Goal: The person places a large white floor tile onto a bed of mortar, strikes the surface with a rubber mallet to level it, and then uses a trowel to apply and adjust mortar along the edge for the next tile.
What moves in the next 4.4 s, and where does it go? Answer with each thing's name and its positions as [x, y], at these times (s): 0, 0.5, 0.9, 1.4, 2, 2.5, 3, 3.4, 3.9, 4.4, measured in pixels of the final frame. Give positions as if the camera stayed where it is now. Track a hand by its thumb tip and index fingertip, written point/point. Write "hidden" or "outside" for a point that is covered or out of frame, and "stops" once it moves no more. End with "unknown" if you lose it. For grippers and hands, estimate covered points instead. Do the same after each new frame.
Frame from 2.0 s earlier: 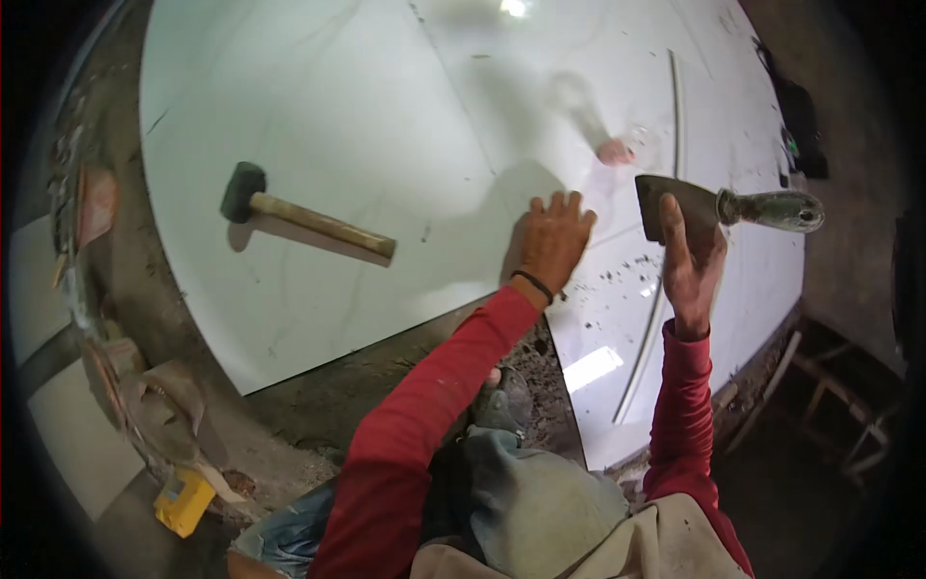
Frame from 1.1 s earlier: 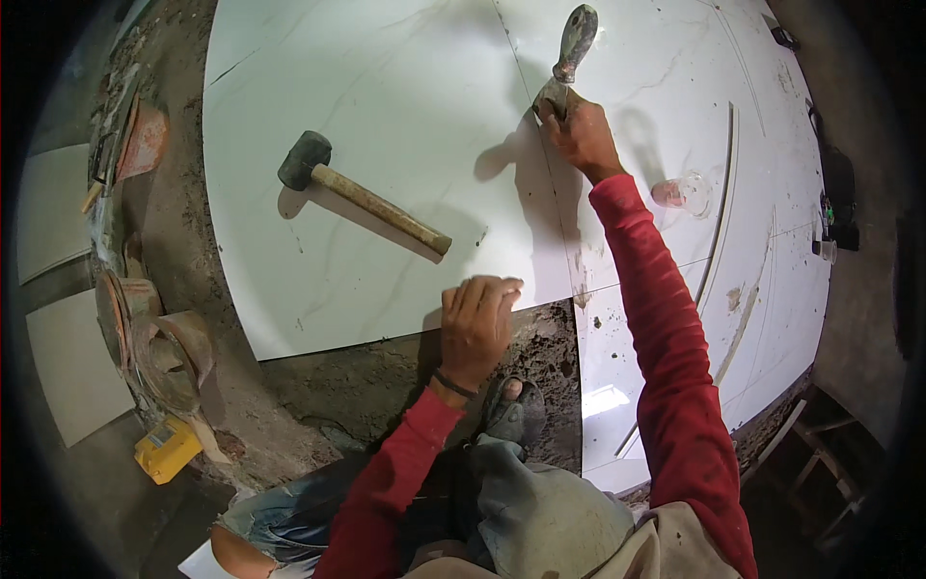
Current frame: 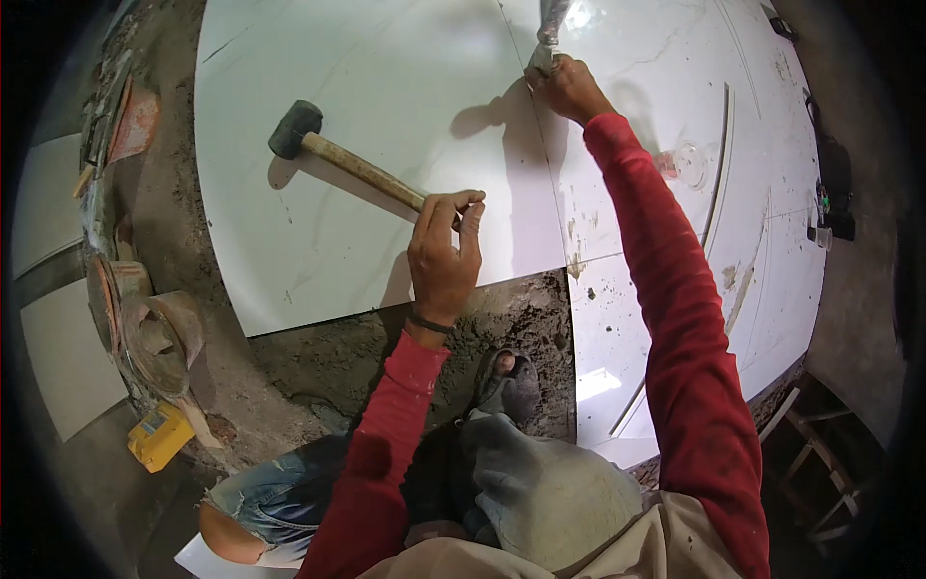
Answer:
metal putty knife: [547, 38] [554, 36] [550, 37] [550, 64] [567, 118] [589, 189] [589, 210] [590, 210] [586, 215] [622, 221]
small red tile spacer: [467, 207] [514, 191] [553, 181] [505, 171] [498, 120] [543, 141] [552, 164] stops
left hand: [478, 206]/[476, 200] [527, 190]/[522, 181] [550, 187]/[550, 181] [515, 179]/[513, 169] [507, 127]/[503, 122] [549, 140]/[549, 137] [564, 159]/[560, 161] [556, 162]/[554, 167] [543, 167]/[552, 173] [540, 159]/[563, 150]
right hand: [525, 72]/[537, 77] [527, 68]/[542, 75] [521, 71]/[540, 73] [532, 96]/[541, 98] [549, 144]/[555, 148] [563, 207]/[560, 193] [559, 224]/[559, 210] [559, 222]/[559, 208] [564, 230]/[562, 213] [580, 216]/[580, 207]

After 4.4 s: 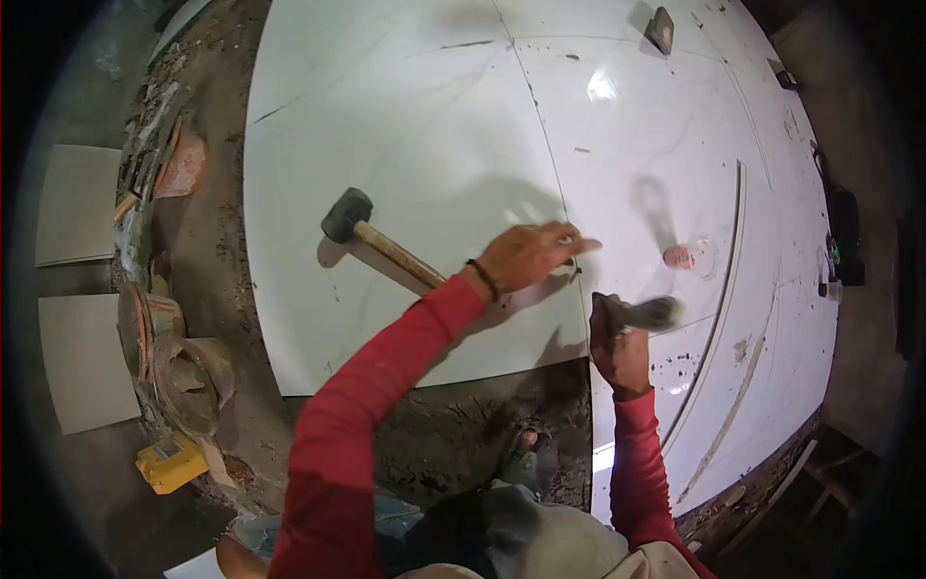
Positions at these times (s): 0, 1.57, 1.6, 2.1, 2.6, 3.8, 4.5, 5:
metal putty knife: [631, 314] [685, 371] [686, 370] [665, 346] [663, 336] stops
small red tile spacer: hidden hidden hidden [675, 199] [628, 246] [540, 288] [557, 283] [579, 277]
left hand: [559, 257]/[580, 249] [690, 249]/[686, 249] [693, 249]/[689, 249] [684, 211]/[678, 205] [628, 256]/[623, 247] [540, 296]/[539, 292] [557, 291]/[554, 287] [576, 287]/[574, 281]
right hand: [594, 310]/[595, 301] [654, 355]/[646, 357] [654, 355]/[646, 356] [645, 351]/[638, 363] [691, 252]/[700, 244] [701, 250]/[706, 250] [699, 252]/[705, 249] [695, 258]/[703, 253]

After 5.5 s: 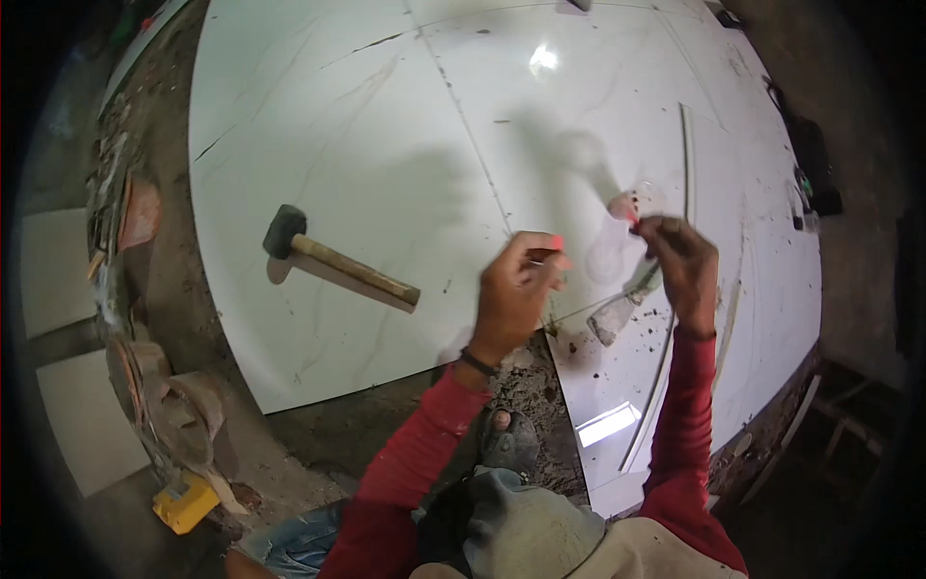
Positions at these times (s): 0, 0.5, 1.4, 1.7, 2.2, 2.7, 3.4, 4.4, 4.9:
metal putty knife: [629, 301] [639, 303] [611, 387] [423, 295] [351, 166] stops
small red tile spacer: [557, 242] [585, 250] [118, 435] [160, 297] hidden hidden hidden [155, 197] [173, 169]
small red tile spacer: [632, 217] [585, 266] hidden hidden hidden hidden [238, 149] [223, 162] [218, 142]
left hand: [560, 259]/[556, 241] [575, 257]/[570, 257] [106, 454]/[129, 464] [141, 302]/[161, 307] [162, 200]/[168, 203] [176, 201]/[186, 195] [146, 198]/[148, 202] [149, 200]/[156, 201] [163, 175]/[171, 161]
right hand: [652, 233]/[649, 228] [655, 288]/[654, 282] [588, 396]/[584, 396] [442, 310]/[453, 313] [178, 203]/[196, 203] [252, 150]/[260, 154] [244, 153]/[246, 152] [233, 163]/[236, 167] [175, 154]/[181, 165]

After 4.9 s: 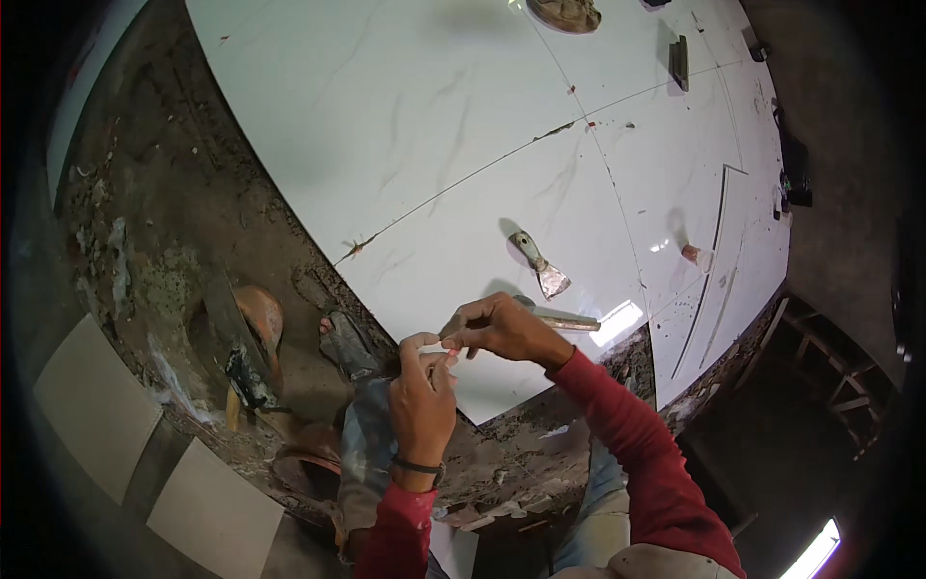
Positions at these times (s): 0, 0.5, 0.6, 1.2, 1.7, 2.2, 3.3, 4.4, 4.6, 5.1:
rubber mallet with wooden handle: [554, 320] [554, 320] [554, 320] [554, 320] [546, 320] [705, 389] [648, 528] [627, 542] [630, 523] [633, 392]
small red tile spacer: [451, 350] [559, 126] stops
left hand: [440, 359]/[433, 341] [477, 353]/[457, 331] [477, 357]/[458, 336] [472, 363]/[456, 345] [484, 370]/[455, 391] outside outside/[425, 578] outside outside [440, 424]/[424, 414]
right hand: [447, 338]/[442, 338] [565, 132]/[561, 129] [565, 127]/[562, 124] [552, 127]/[562, 130] [488, 315]/[524, 301] [693, 387]/[686, 375] [628, 536]/[636, 528] [639, 551]/[643, 548] [645, 532]/[645, 530] [650, 402]/[645, 398]

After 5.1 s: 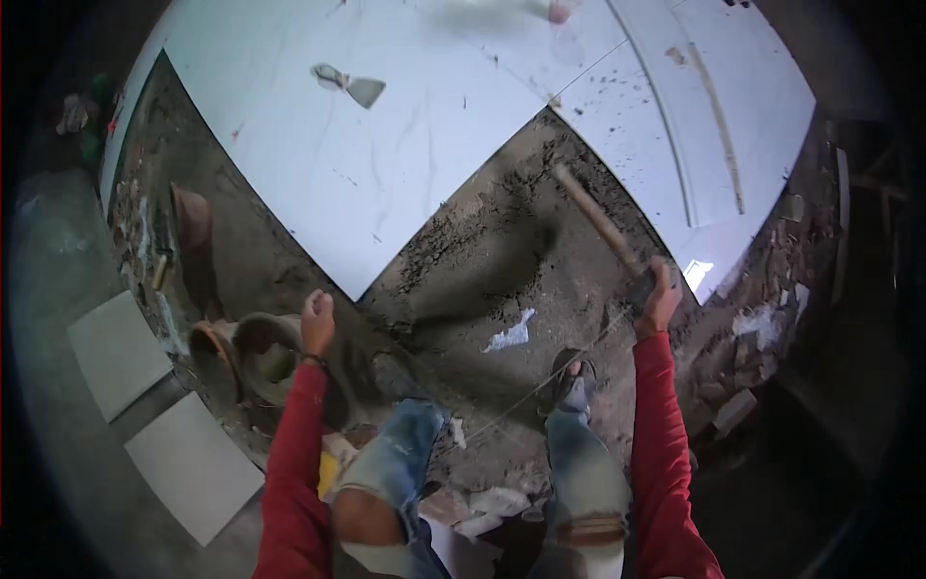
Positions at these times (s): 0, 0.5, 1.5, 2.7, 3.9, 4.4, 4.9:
rubber mallet with wooden handle: [615, 246] [600, 195] [603, 181] [466, 317] [454, 340] [354, 306] [191, 252]
left hand: [323, 295]/[320, 293] [326, 269]/[322, 267] [327, 269]/[319, 268] [343, 259]/[343, 256] [348, 259]/[349, 256] [355, 259]/[355, 255] [361, 276]/[363, 269]
right hand: [658, 265]/[651, 263] [637, 209]/[638, 213] [637, 197]/[637, 198] [563, 314]/[556, 316] [513, 355]/[523, 353] [469, 290]/[477, 282] [222, 175]/[219, 174]

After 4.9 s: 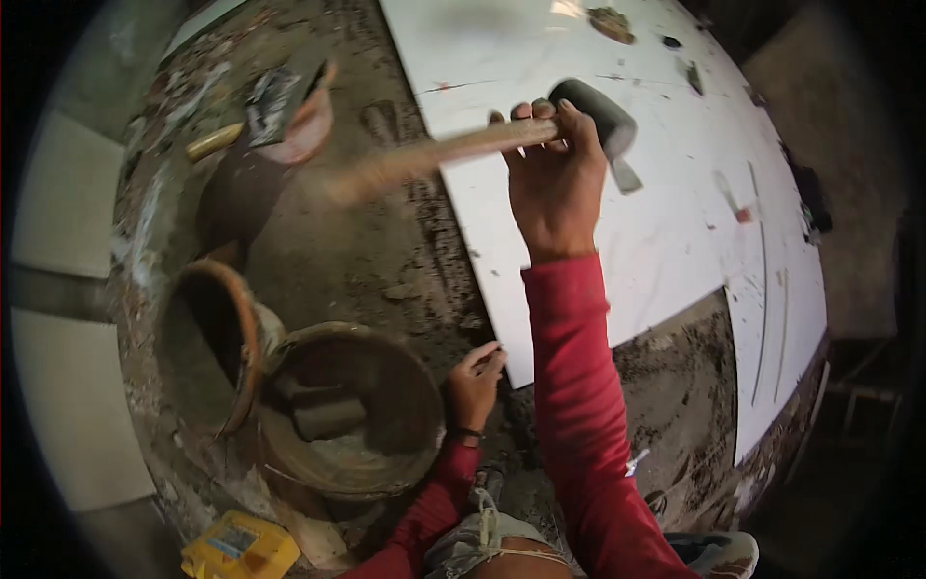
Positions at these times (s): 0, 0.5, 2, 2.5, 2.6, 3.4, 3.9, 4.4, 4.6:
rubber mallet with wooden handle: [506, 138] [363, 178] [485, 393] [492, 396] [463, 406] [484, 389] [443, 417] [464, 392] [425, 430]
mortar-coated gray bucket: [349, 410] [349, 410] [343, 422] [306, 431] stops
orange-rimmed bucket: [214, 347] [214, 347] [214, 347] [214, 347] [214, 347] [272, 279] [197, 223] [200, 231] [200, 231]
left hand: [501, 354]/[495, 345] [514, 357]/[506, 349] [408, 415]/[403, 392] [392, 480]/[398, 469] [403, 488]/[411, 479] [179, 242]/[186, 236] [127, 259]/[143, 251] [150, 289]/[156, 284] [143, 317]/[140, 299]
right hand: [581, 109]/[558, 101] [355, 186]/[360, 187] [496, 413]/[495, 389] [490, 420]/[491, 401] [468, 427]/[469, 408] [467, 426]/[467, 410] [460, 435]/[464, 415] [460, 425]/[461, 416] [441, 441]/[439, 429]

